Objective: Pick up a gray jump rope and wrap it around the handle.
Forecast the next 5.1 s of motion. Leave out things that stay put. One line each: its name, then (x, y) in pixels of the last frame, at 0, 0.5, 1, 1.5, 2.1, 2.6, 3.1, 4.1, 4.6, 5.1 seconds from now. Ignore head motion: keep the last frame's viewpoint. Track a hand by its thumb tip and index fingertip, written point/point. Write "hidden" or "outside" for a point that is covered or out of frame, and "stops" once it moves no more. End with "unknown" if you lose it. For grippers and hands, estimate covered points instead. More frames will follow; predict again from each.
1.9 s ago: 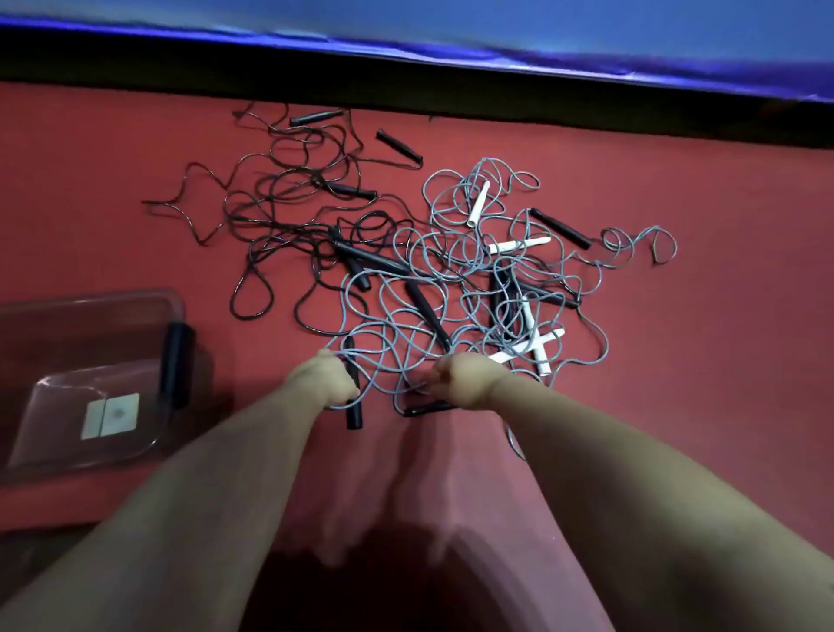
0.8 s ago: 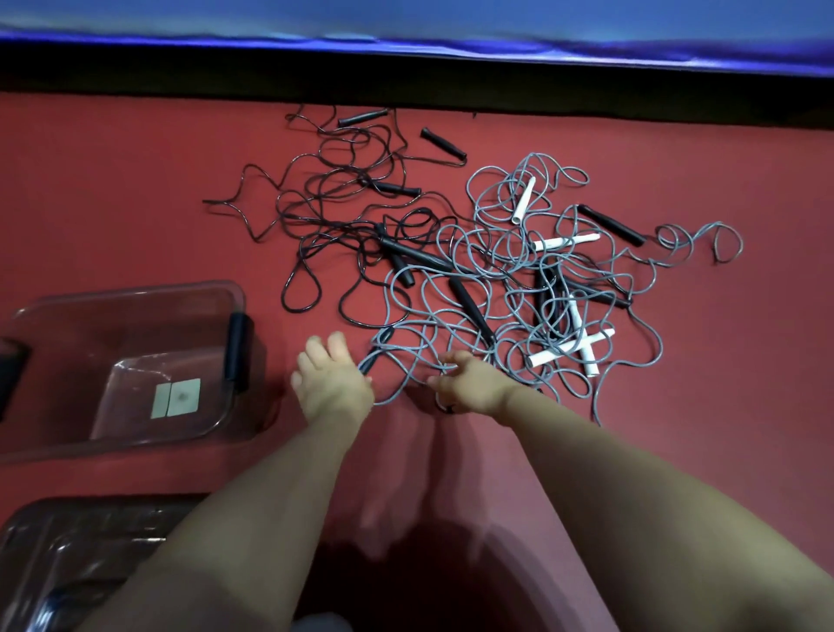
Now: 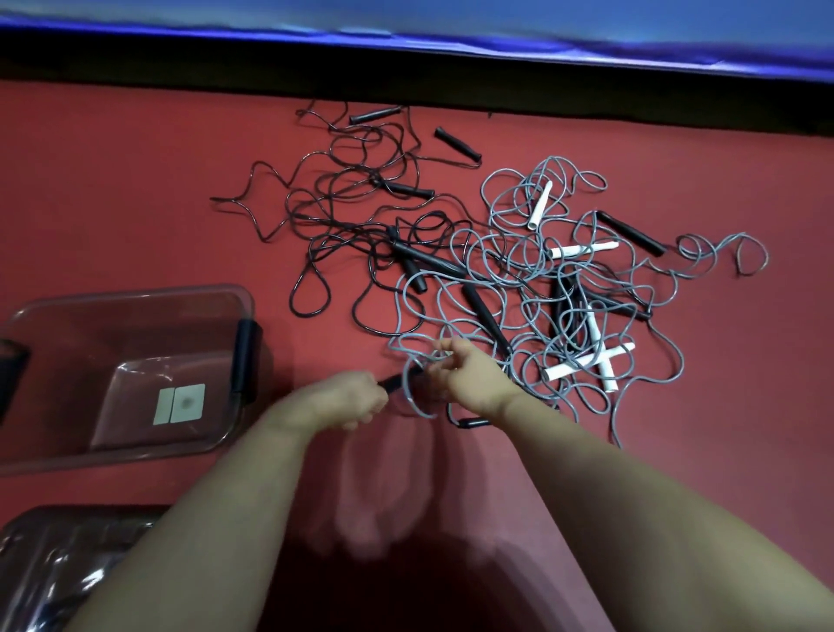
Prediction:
gray jump rope with black handles: (414, 367) (580, 139) (644, 234) (476, 51) (358, 118) (520, 224) (416, 172) outside (477, 262) (497, 322)
left hand: (383, 411)/(375, 411) (514, 175)/(466, 199) (655, 287)/(676, 251) outside (397, 120)/(422, 99) (550, 229)/(534, 274) (445, 155)/(434, 149) unknown
right hand: (431, 375)/(427, 352) (578, 198)/(553, 263) outside (526, 357)/(517, 349) outside outside (584, 256)/(569, 299) (503, 107)/(509, 147) outside outside

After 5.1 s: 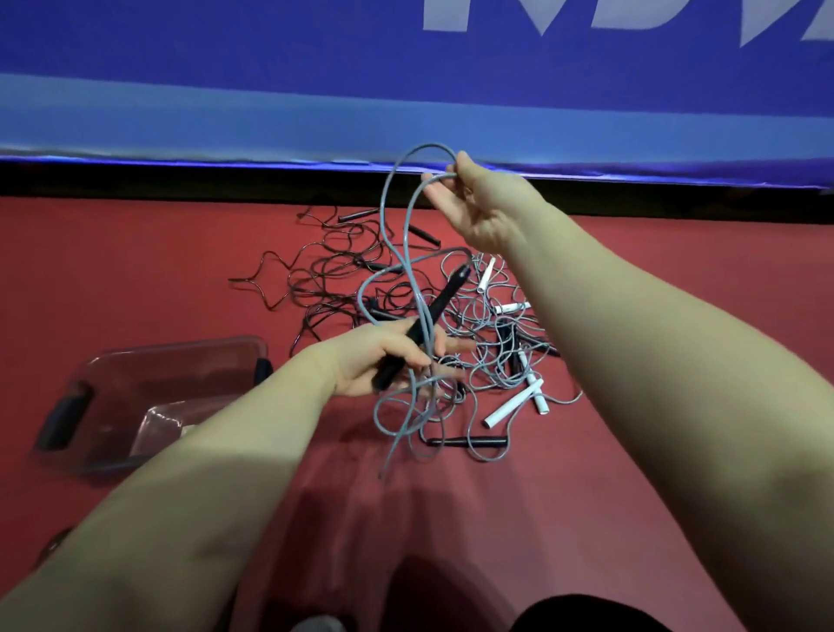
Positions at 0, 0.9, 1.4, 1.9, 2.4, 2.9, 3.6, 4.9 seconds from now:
gray jump rope with black handles: (417, 326) (315, 263) (385, 249) (316, 178) (394, 311) (348, 362) (326, 394) (376, 339)
left hand: (437, 384)/(437, 367) (357, 259)/(346, 243) (403, 274)/(412, 244) (344, 134)/(344, 130) (424, 338)/(419, 311) (368, 369)/(359, 350) (352, 366)/(337, 368) (350, 300)/(349, 294)
right hand: (453, 155)/(446, 169) (461, 210)/(446, 236) (441, 70)/(423, 96) (416, 273)/(421, 295) outside/(377, 79) (524, 275)/(521, 277) (415, 407)/(418, 423) (427, 259)/(429, 268)

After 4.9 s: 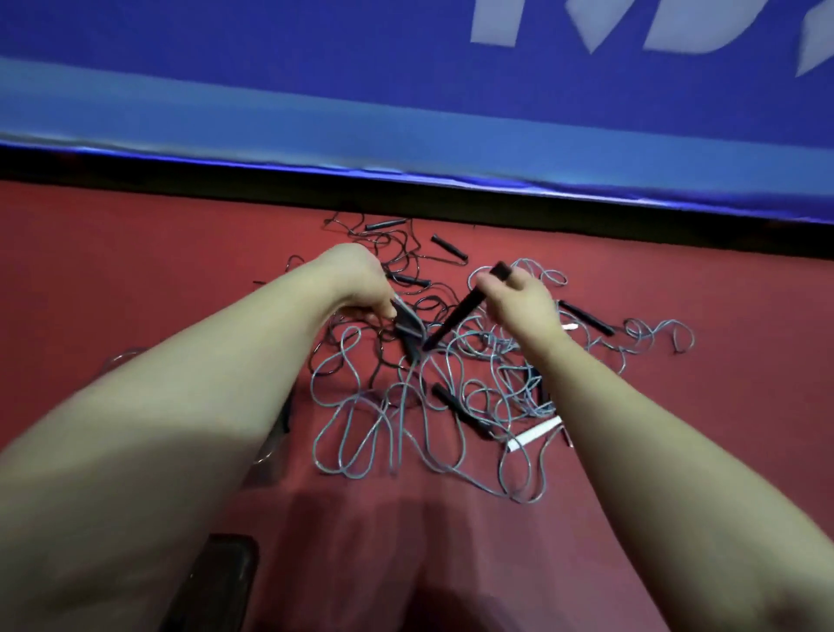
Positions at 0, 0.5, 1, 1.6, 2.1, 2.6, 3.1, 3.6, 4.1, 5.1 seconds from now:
gray jump rope with black handles: (417, 358) (536, 255) (655, 141) (566, 130) (555, 259) (524, 264) (461, 252) (440, 215) (448, 214) (507, 293)
left hand: (393, 315)/(391, 309) (528, 131)/(509, 104) (654, 84)/(686, 54) (555, 43)/(550, 41) (496, 238)/(450, 175) (504, 279)/(504, 246) (501, 237)/(485, 262) (464, 163)/(458, 188) (456, 138)/(486, 165) (498, 296)/(499, 268)
right hand: (477, 278)/(479, 287) (575, 181)/(565, 152) (687, 139)/(674, 92) (591, 113)/(584, 109) (596, 223)/(595, 248) (555, 232)/(551, 254) (581, 240)/(569, 283) (493, 256)/(488, 267) (477, 321)/(470, 271) (521, 285)/(526, 270)

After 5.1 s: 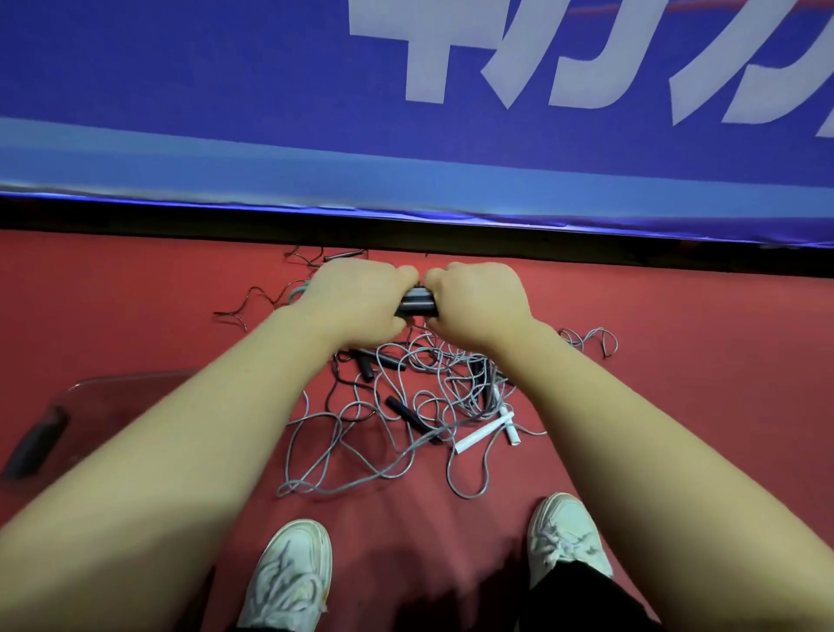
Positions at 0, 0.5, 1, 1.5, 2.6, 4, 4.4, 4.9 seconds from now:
gray jump rope with black handles: (414, 301) (390, 295) (360, 277) (422, 374) (361, 277) (389, 157) (427, 194) (437, 257)
left hand: (407, 304)/(406, 282) (404, 317)/(378, 318) (356, 299)/(347, 290) (413, 395)/(405, 380) (369, 294)/(371, 277) (396, 186)/(391, 172) (432, 215)/(423, 205) (409, 266)/(407, 254)
right hand: (424, 294)/(430, 283) (464, 278)/(459, 309) (419, 318)/(432, 316) (413, 300)/(435, 295) (421, 300)/(408, 326) (534, 329)/(537, 305) (447, 256)/(433, 278) (465, 216)/(474, 279)

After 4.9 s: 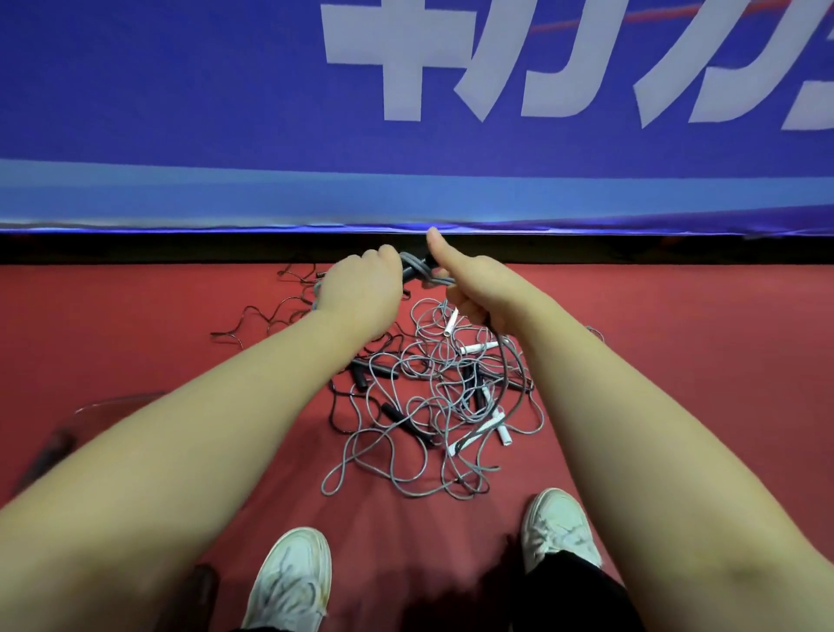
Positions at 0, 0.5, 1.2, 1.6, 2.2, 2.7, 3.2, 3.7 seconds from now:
gray jump rope with black handles: (407, 268) (410, 298) (400, 274) (419, 286) (424, 288) (426, 275) (387, 278) (422, 274)
left hand: (382, 278)/(380, 267) (425, 337)/(418, 308) (398, 299)/(393, 312) (391, 297)/(381, 292) (437, 334)/(409, 313) (417, 296)/(418, 323) (391, 296)/(382, 320) (404, 318)/(374, 293)
right hand: (427, 230)/(441, 287) (435, 258)/(467, 285) (444, 280)/(432, 304) (411, 249)/(436, 294) (425, 261)/(438, 289) (449, 257)/(449, 284) (413, 286)/(411, 322) (409, 266)/(431, 302)

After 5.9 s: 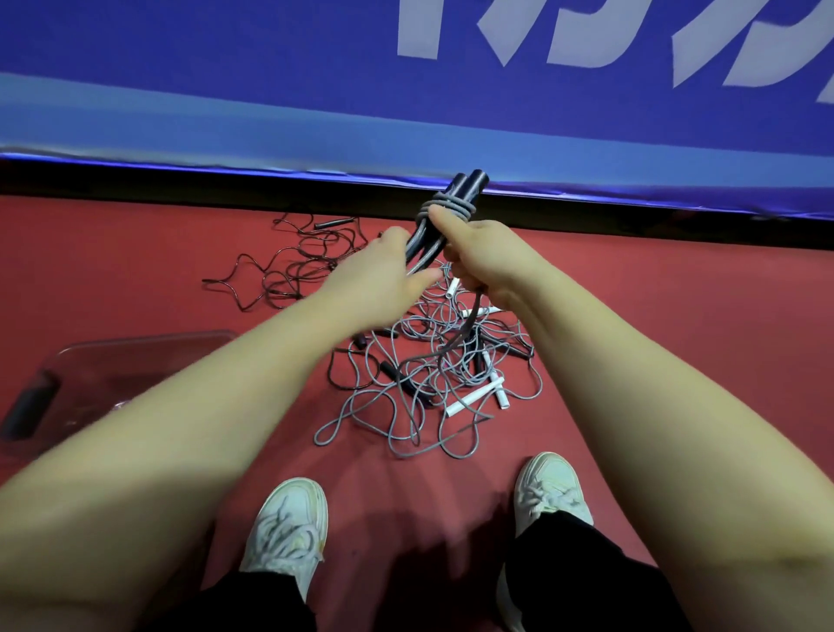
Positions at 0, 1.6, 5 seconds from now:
left hand: (434, 267)/(409, 259) (436, 271)/(404, 247) (421, 273)/(422, 278)
right hand: (424, 210)/(437, 242) (429, 209)/(432, 241) (426, 214)/(450, 254)

